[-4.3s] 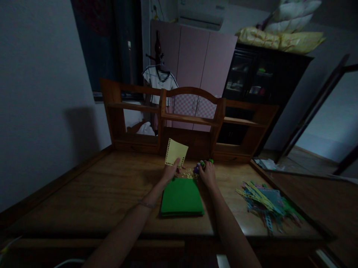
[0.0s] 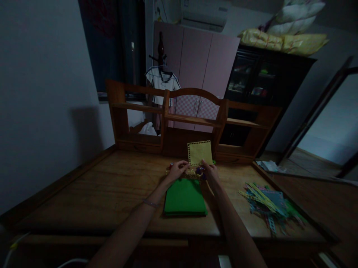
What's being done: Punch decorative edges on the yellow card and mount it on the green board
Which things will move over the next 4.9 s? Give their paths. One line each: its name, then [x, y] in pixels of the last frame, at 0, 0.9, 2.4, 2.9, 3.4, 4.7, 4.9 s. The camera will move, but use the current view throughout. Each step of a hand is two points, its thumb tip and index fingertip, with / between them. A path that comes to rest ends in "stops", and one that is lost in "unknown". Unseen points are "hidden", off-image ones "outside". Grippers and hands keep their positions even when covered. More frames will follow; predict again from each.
yellow card: [200, 153] [197, 153] [176, 148] [177, 149] [179, 150] [184, 153] [186, 154]
left hand: [190, 165]/[190, 165] [186, 162]/[186, 162] [176, 156]/[176, 157] [177, 157]/[176, 158] [179, 158]/[178, 157] [187, 162]/[186, 163] [188, 163]/[187, 164]
right hand: [203, 160]/[202, 165] [204, 161]/[203, 161] [208, 167]/[206, 166] [200, 171]/[202, 169] [199, 167]/[201, 165] [206, 162]/[209, 159] [206, 161]/[207, 161]

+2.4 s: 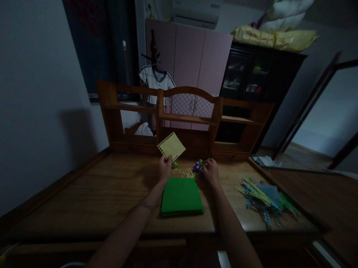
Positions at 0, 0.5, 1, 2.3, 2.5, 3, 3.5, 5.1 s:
yellow card: [172, 147] [173, 149] [174, 150] [180, 152] [182, 154] [181, 154] stops
purple craft punch: [197, 167] [197, 167] [197, 167] [197, 167] [197, 167] [197, 167] [197, 167] [190, 165]
purple craft punch: hidden hidden hidden [206, 161] [207, 162] [206, 162] [211, 162] [208, 171]
left hand: [172, 156]/[172, 157] [172, 157]/[172, 157] [175, 157]/[174, 156] [183, 161]/[182, 163] [184, 162]/[183, 163] [183, 162]/[182, 163] [185, 164]/[184, 161] [185, 163]/[185, 160]
right hand: [204, 165]/[203, 164] [197, 170]/[199, 168] [195, 166]/[197, 163] [202, 161]/[205, 157] [202, 159]/[203, 159] [206, 157]/[204, 156] [207, 156]/[206, 157] [194, 160]/[191, 166]

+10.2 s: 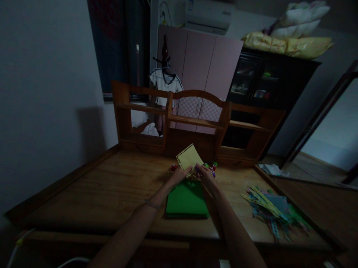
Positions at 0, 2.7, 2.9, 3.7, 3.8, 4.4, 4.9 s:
yellow card: [190, 159] [185, 155] [184, 155] [180, 154] stops
purple craft punch: [197, 169] [204, 165] stops
left hand: [193, 167]/[193, 162] [189, 163]/[189, 160] [188, 163]/[187, 159] [185, 160]/[185, 159] [184, 160]/[185, 160] [184, 160]/[185, 160] [183, 160]/[186, 163]
right hand: [197, 165]/[198, 170] [210, 159]/[201, 166] [207, 158]/[200, 166] stops

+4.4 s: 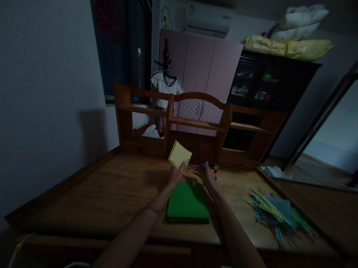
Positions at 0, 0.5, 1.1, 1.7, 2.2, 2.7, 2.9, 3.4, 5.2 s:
yellow card: [180, 156] [180, 155] [181, 157] [188, 159] [193, 154] [194, 154] [193, 155] [191, 157] [186, 156]
left hand: [185, 162]/[186, 162] [185, 162]/[187, 166] [186, 163]/[189, 168] [194, 170]/[192, 165] [186, 163]/[186, 166] [188, 165]/[186, 165] [190, 167]/[188, 163] [193, 167]/[189, 161] [190, 165]/[190, 165]
right hand: [207, 162]/[199, 167] [207, 162]/[199, 169] [205, 163]/[201, 168] [208, 162]/[202, 165] [204, 165]/[199, 164] [202, 166]/[200, 164] stops

